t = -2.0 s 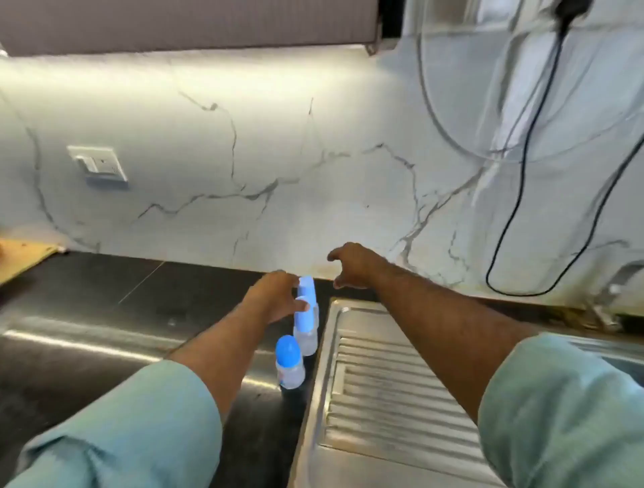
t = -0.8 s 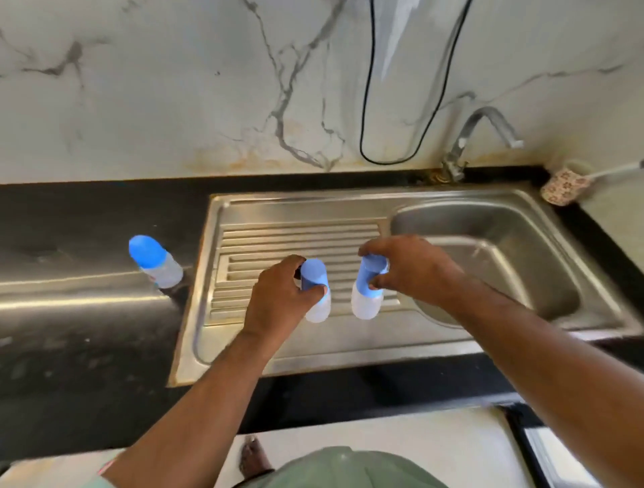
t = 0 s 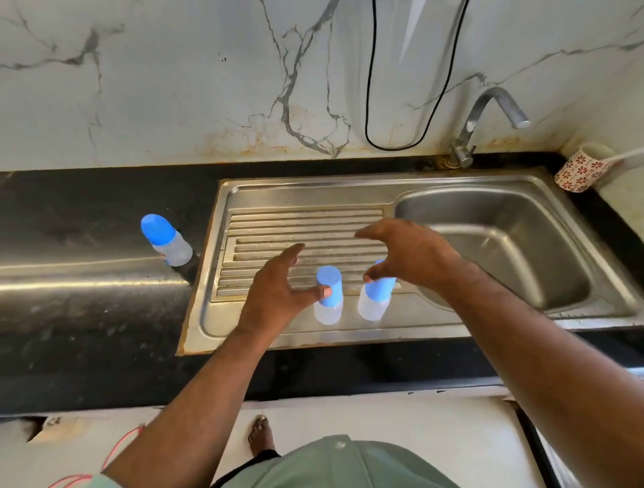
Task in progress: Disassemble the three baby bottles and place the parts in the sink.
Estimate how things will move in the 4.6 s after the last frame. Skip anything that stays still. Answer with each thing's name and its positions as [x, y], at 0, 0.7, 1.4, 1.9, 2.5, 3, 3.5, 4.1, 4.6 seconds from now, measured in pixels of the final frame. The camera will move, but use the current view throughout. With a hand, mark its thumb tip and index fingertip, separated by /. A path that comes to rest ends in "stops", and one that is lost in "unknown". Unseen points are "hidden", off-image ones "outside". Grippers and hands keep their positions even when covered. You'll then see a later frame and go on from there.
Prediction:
short clear printed baby bottle body: [176, 251] [169, 249] [338, 163] [535, 227] [479, 264] [482, 270] [495, 258] [496, 244] [504, 246]
blue dome-shaped bottle cap: [156, 227] [158, 228] [360, 125] [598, 197] [520, 286] [526, 295] stops
bright blue screw ring: [164, 237] hidden hidden [566, 215] [493, 258] [497, 264] [521, 247] [519, 237] [511, 225]
clear silicone nipple: hidden hidden hidden hidden [497, 251] [502, 259] [532, 241] hidden hidden
left hand: [329, 289]/[300, 243] [179, 250]/[149, 233] [370, 163]/[345, 136] [571, 230]/[556, 206] [503, 271]/[489, 252] [510, 275]/[489, 258] [522, 269]/[494, 245] [520, 253]/[494, 238] [511, 221]/[528, 253]
right hand: [365, 275]/[354, 228] [153, 238]/[141, 210] [334, 149]/[346, 112] [581, 197]/[594, 182] [526, 288]/[513, 282] [514, 269]/[511, 264] [519, 241]/[517, 242] [509, 216]/[511, 236] [510, 212]/[514, 232]

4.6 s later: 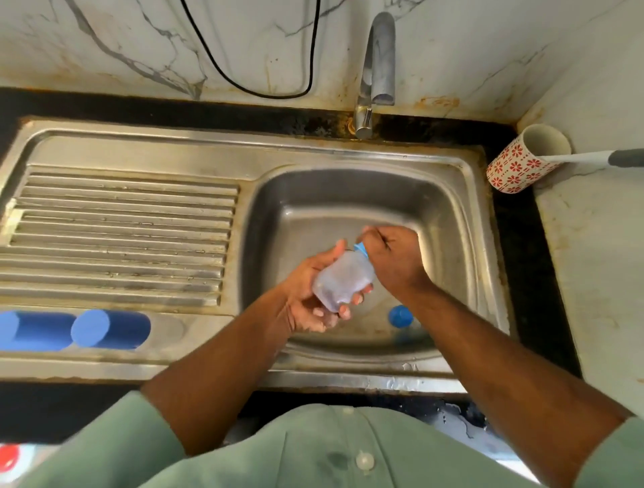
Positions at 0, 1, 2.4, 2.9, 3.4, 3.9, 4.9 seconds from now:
short clear printed baby bottle body: [341, 280] [323, 302] [323, 322] stops
bright blue screw ring: [361, 250] [392, 258] [354, 275] [366, 281] [376, 278] [372, 314] [380, 314]
clear silicone nipple: hidden [405, 261] [365, 272] [380, 282] [388, 283] [378, 291] [364, 303]
left hand: [355, 248]/[368, 294] [319, 319]/[335, 293] [359, 272]/[368, 269] [362, 273]/[374, 281] [375, 273]/[375, 284] [361, 312]/[361, 309] [361, 311]/[357, 296]
right hand: [364, 231]/[368, 258] [380, 275]/[382, 249] [357, 272]/[369, 269] [364, 298]/[365, 258] [366, 298]/[373, 265] [377, 323]/[367, 304] [382, 327]/[364, 293]

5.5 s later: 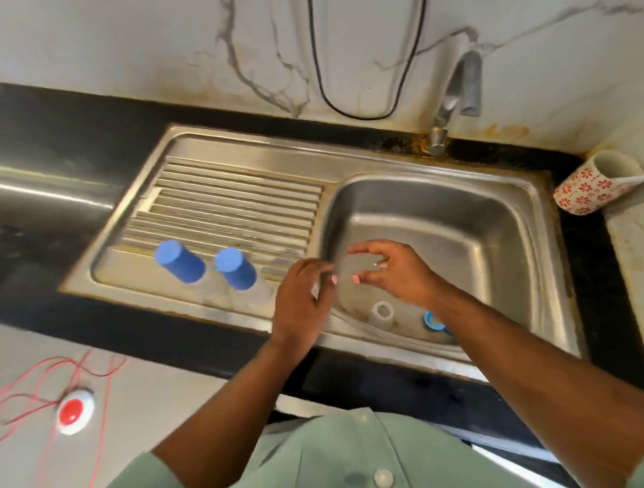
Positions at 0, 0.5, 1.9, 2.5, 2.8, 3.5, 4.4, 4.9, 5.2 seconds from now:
tall clear baby bottle body: [258, 293] [258, 293] [393, 264] [398, 257] [411, 260] [431, 258] [455, 262] stops
periwinkle flat-topped bottle cap: [234, 268] [234, 268] [455, 240] [463, 241] stops
periwinkle screw ring: [245, 280] [245, 280] [410, 250] [420, 246] [439, 247] [454, 228] [492, 231] [500, 238] [478, 232]
clear silicone nipple: hidden hidden [411, 246] [430, 245] hidden hidden [504, 238] [513, 249] [488, 244]
left hand: [329, 277]/[330, 267] [239, 316]/[239, 314] [418, 266]/[411, 243] [421, 264]/[408, 239] [421, 271]/[417, 239] [457, 240]/[452, 265] [463, 277]/[461, 253] [467, 282]/[447, 242] [451, 225]/[448, 229]
right hand: [351, 279]/[346, 249] [219, 287]/[219, 236] [450, 250]/[457, 235] [431, 223]/[426, 235] [425, 240]/[430, 246] [450, 216]/[459, 239] [482, 249]/[488, 226] [491, 254]/[498, 232] [471, 251]/[475, 225]

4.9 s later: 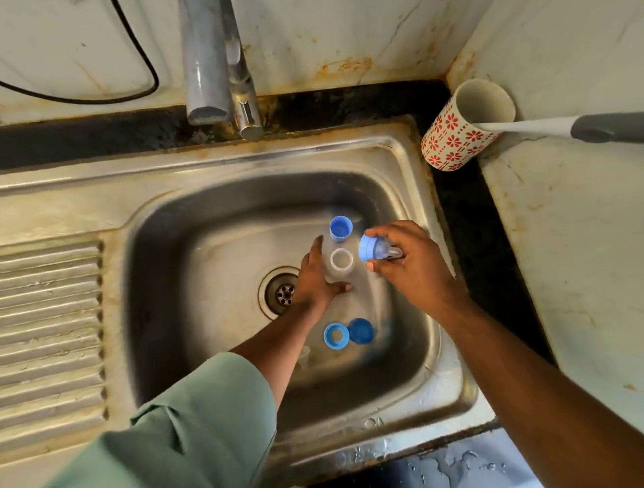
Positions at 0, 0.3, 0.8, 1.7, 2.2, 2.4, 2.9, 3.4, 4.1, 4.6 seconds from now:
periwinkle screw ring: [369, 249] [331, 269] [267, 331] [312, 314] [357, 292] [354, 289] [355, 293] stops
clear silicone nipple: [389, 251] [356, 280] [265, 415] [316, 320] [326, 301] [330, 296] [327, 303] hidden hidden outside
left hand: [356, 285]/[322, 237] [300, 259]/[304, 254] [262, 359]/[269, 321] [315, 320]/[304, 317] [345, 305]/[328, 289] [345, 306]/[327, 286] [340, 317]/[320, 290] [274, 322]/[255, 288] outside outside
right hand: [366, 265]/[367, 232] [337, 287]/[333, 247] [284, 328]/[279, 327] [306, 346]/[304, 295] [359, 302]/[356, 295] [358, 299]/[360, 290] [363, 298]/[362, 288] [317, 319]/[317, 307] outside outside

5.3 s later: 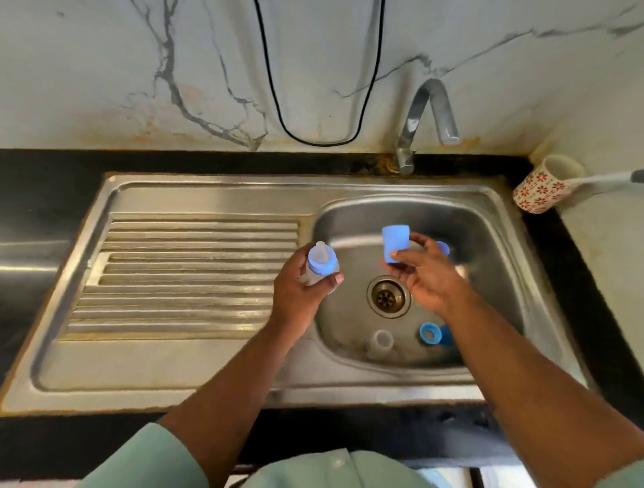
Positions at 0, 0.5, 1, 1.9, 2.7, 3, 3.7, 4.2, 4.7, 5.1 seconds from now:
tall clear baby bottle body: [313, 276] [339, 263] [350, 262] [384, 297] [368, 283] [358, 249] [342, 254] stops
periwinkle flat-topped bottle cap: [395, 242] [375, 249] stops
periwinkle screw ring: [322, 262] [347, 249] [360, 250] [417, 272] [414, 244] [422, 241] [396, 259] [399, 271] [420, 274] [423, 273]
clear silicone nipple: [321, 251] [352, 239] [366, 236] [437, 262] [432, 237] [438, 236] [409, 251] [420, 267] [437, 272] [439, 274]
left hand: [343, 277]/[325, 251] [362, 254]/[352, 232] [376, 256]/[360, 237] [404, 286]/[410, 301] [387, 293]/[372, 270] [370, 259]/[358, 240] [363, 257]/[336, 213] [405, 269]/[402, 265] [430, 286]/[426, 258] [425, 287]/[413, 253]
right hand: [390, 257]/[402, 236] [379, 260]/[375, 243] [381, 254]/[385, 226] [426, 285]/[409, 263] [419, 252]/[405, 235] [421, 257]/[416, 232] [397, 268]/[401, 243] [411, 284]/[410, 256] [432, 279]/[435, 267] [442, 272]/[436, 264]

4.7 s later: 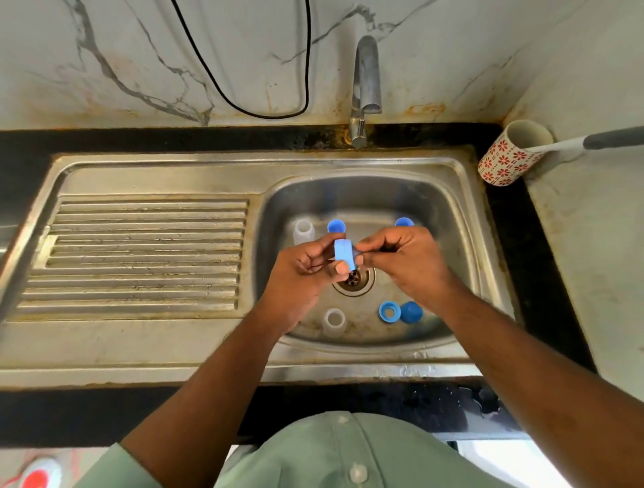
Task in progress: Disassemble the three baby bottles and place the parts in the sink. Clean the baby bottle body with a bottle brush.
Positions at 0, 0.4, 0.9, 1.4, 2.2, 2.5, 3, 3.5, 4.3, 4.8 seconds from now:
periwinkle screw ring: [344, 255] [351, 254] [343, 261] [351, 271] [337, 276] [327, 292] stops
white bottle brush with grey handle: [583, 143] [583, 143] [583, 143] [583, 143] [583, 143] [583, 143] [583, 143] [583, 143] [596, 99] [465, 221]
left hand: [349, 268]/[348, 238] [350, 268]/[342, 232] [338, 258]/[350, 255] [346, 264]/[354, 265] [307, 285]/[304, 266] [303, 289]/[303, 276] [307, 269]/[301, 262] [423, 204]/[429, 197] [481, 157]/[487, 128] [393, 233]/[393, 217]
right hand: [355, 260]/[356, 248] [365, 253]/[360, 244] [352, 256]/[354, 251] [356, 270]/[360, 269] [339, 287]/[341, 282] [332, 303]/[328, 294] [337, 290]/[337, 282] [463, 207]/[465, 205] [630, 106]/[635, 82] [480, 236]/[491, 247]

